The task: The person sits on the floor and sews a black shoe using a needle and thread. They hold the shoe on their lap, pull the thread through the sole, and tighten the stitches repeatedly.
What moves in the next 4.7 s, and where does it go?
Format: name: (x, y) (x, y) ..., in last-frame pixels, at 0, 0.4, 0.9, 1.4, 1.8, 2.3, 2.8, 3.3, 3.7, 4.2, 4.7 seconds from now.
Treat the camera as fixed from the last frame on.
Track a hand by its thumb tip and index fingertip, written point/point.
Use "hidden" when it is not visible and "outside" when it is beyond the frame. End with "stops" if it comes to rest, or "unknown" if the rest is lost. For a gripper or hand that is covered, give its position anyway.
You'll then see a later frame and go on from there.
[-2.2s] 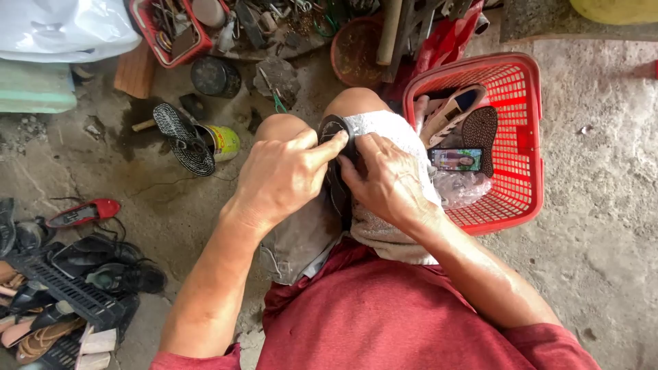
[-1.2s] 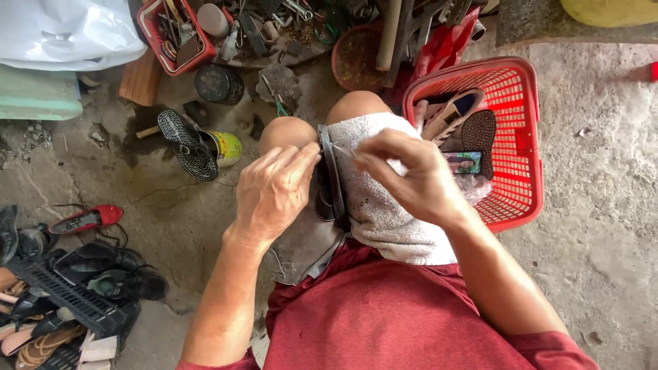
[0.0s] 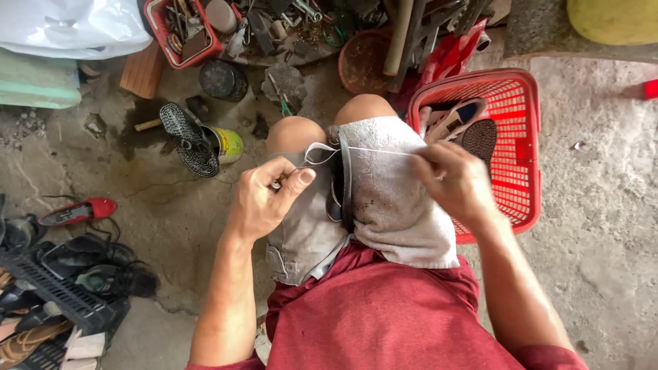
black sandal: (340, 185) (340, 185) (336, 193) (340, 193) (343, 196) (344, 195) (341, 192) (341, 192) (341, 192) (343, 200) (344, 189)
wooden-handled sewing awl: (280, 184) (289, 178) (320, 169) (318, 158) (321, 157) (315, 175) (110, 298) (266, 196) (322, 178) (323, 186) (325, 179)
white thread: (355, 149) (327, 155) (333, 161) (339, 147) (341, 151) (338, 156) (245, 199) (310, 173) (355, 164) (337, 184) (337, 168)
left hand: (312, 174)/(296, 191) (315, 169)/(312, 179) (327, 178)/(321, 196) (320, 158)/(314, 149) (320, 154)/(320, 150) (323, 168)/(324, 172) (89, 275)/(98, 296) (288, 172)/(289, 158) (331, 166)/(340, 153) (332, 165)/(344, 157) (330, 180)/(332, 160)
right hand: (412, 159)/(413, 158) (416, 187)/(421, 193) (332, 171)/(353, 161) (338, 165)/(360, 174) (343, 162)/(362, 173) (348, 163)/(371, 176) (415, 132)/(422, 149) (367, 157)/(362, 131) (399, 152)/(382, 178) (341, 181)/(365, 191) (351, 173)/(361, 174)

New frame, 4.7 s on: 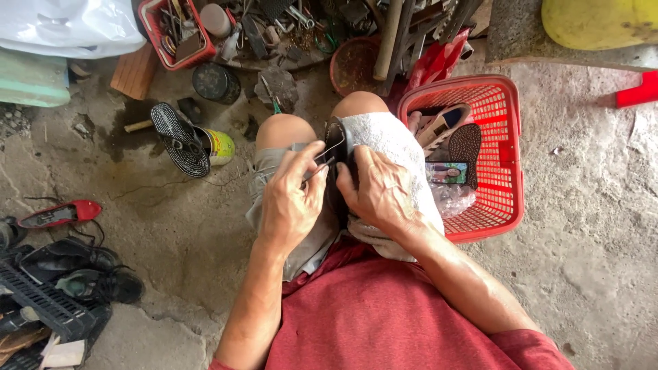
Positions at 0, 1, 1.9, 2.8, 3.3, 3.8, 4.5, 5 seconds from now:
black sandal: (335, 180) (390, 193) (347, 192) (319, 177) (328, 222) (331, 215) (330, 206) (328, 207)
wooden-handled sewing awl: (318, 168) (356, 154) (326, 156) (313, 140) hidden hidden hidden hidden
white thread: (330, 147) (317, 137) (317, 137) hidden hidden (370, 139) (359, 117) (349, 127)
left hand: (322, 169)/(324, 148) (350, 172)/(364, 149) (315, 171)/(339, 150) (309, 146)/(326, 138) (309, 159)/(310, 156) (307, 155)/(307, 153) (306, 147)/(308, 147) (305, 145)/(306, 145)
right hand: (343, 164)/(353, 166) (391, 156)/(381, 155) (348, 182)/(354, 156) (320, 172)/(326, 143) (328, 196)/(331, 166) (373, 152)/(364, 145) (351, 124)/(348, 125) (336, 148)/(321, 136)

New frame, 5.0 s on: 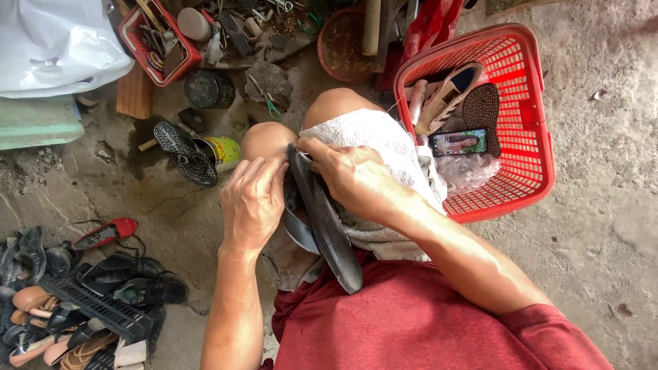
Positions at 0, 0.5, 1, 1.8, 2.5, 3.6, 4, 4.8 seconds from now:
black sandal: (322, 219) (326, 219) (328, 218) (326, 220) (343, 216) stops
wooden-handled sewing awl: hidden (285, 166) (239, 211) (281, 175) (294, 179) (126, 333) (172, 294) (299, 187)
white thread: (306, 156) (323, 155) (272, 181) (277, 159) (305, 164) (242, 208) (275, 179) (287, 160)
left hand: (285, 162)/(288, 159) (298, 175)/(288, 162) (266, 200)/(231, 190) (293, 168)/(296, 163) (303, 177)/(294, 189) (88, 326)/(104, 340) (244, 197)/(244, 194) (296, 172)/(305, 164)
right hand: (317, 159)/(300, 149) (333, 158)/(315, 121) (331, 174)/(321, 167) (306, 194)/(319, 157) (328, 174)/(335, 165) (408, 126)/(414, 126) (329, 164)/(316, 148) (335, 177)/(320, 166)

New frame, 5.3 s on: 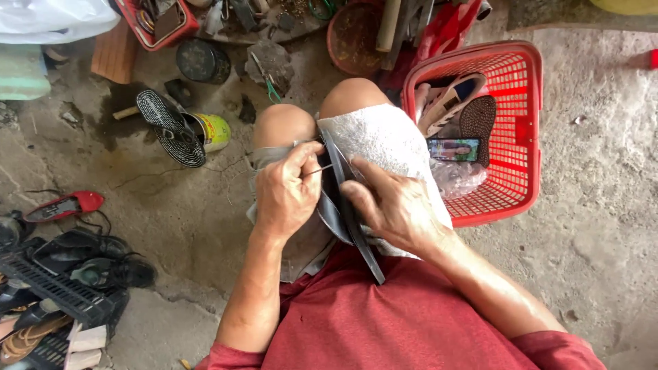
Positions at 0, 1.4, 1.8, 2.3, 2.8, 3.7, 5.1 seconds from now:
black sandal: (347, 209) (393, 210) (393, 207) (391, 207) (338, 199) (338, 222) (342, 215)
wooden-handled sewing awl: (311, 173) (365, 166) (364, 162) (364, 163) (314, 172) (300, 169) (309, 163)
white thread: (339, 155) (325, 160) (325, 160) (325, 160) (325, 160) (342, 173) (335, 156)
left hand: (310, 156)/(323, 148) (349, 189)/(368, 162) (346, 186)/(366, 163) (342, 187)/(366, 165) (296, 193)/(310, 170) (291, 180)/(297, 169) (319, 170)/(304, 164)
right hand: (351, 188)/(351, 161) (396, 171)/(383, 161) (400, 166)/(385, 159) (394, 177)/(387, 161) (318, 219)/(343, 168) (378, 155)/(384, 163) (348, 171)/(333, 140)

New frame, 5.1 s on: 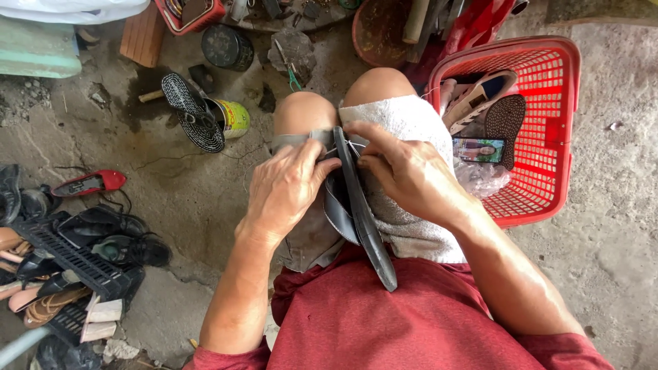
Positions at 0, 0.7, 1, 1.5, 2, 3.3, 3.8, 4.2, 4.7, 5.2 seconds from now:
black sandal: (358, 209) (361, 208) (361, 208) (370, 214) (380, 216) (372, 216) (371, 214) (370, 213) (376, 212) (418, 210)
wooden-handled sewing awl: (327, 153) (283, 185) (300, 174) (326, 182) (346, 155) (342, 170) (343, 174) (339, 172) (290, 187) (386, 177)
white thread: (355, 147) (329, 151) (323, 156) (337, 167) (352, 151) (358, 173) (363, 165) (346, 151) (342, 165) (342, 165)
left hand: (337, 160)/(322, 154) (316, 172)/(301, 187) (317, 168)/(318, 148) (335, 178)/(323, 203) (353, 159)/(351, 159) (341, 171)/(336, 179) (343, 157)/(349, 153) (342, 154)/(349, 147) (295, 187)/(288, 157) (365, 202)/(385, 179)
right hand: (367, 163)/(354, 130) (399, 181)/(381, 186) (369, 181)/(366, 151) (355, 175)/(362, 151) (373, 173)/(378, 154) (380, 184)/(377, 165) (390, 194)/(378, 177) (353, 197)/(366, 166) (363, 180)/(372, 167) (413, 181)/(404, 166)

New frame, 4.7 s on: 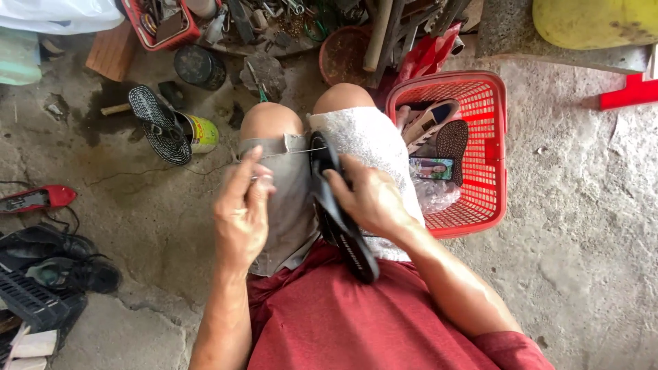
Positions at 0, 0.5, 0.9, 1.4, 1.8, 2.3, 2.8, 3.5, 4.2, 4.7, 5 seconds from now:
black sandal: (339, 209) (377, 206) (374, 205) (372, 205) (329, 201) (323, 195) (329, 203) (325, 203) (326, 205) (327, 206) (332, 204)
wooden-handled sewing awl: (257, 179) (347, 169) (349, 166) (348, 167) (302, 161) (305, 152) hidden hidden (298, 159) (242, 200) (253, 188)
white thread: (298, 151) (298, 151) (298, 151) (298, 151) (298, 151) (298, 151) (298, 151) (318, 148) (319, 151) (281, 164) (317, 150)
left hand: (263, 180)/(256, 150) (327, 192)/(346, 171) (331, 186)/(351, 166) (327, 187)/(348, 165) (278, 174)/(301, 163) (291, 160)/(318, 148) (294, 163)/(309, 153) (301, 157)/(304, 152) (308, 166)/(298, 157) (270, 194)/(243, 215) (281, 177)/(273, 194)
right hand: (326, 177)/(335, 168) (372, 178)/(364, 167) (368, 178)/(363, 169) (369, 178)/(364, 170) (320, 176)/(324, 159) (317, 170)/(322, 154) (362, 145)/(364, 136) (334, 160)/(332, 154) (339, 169)/(328, 134) (332, 160)/(318, 134) (380, 185)/(372, 168)

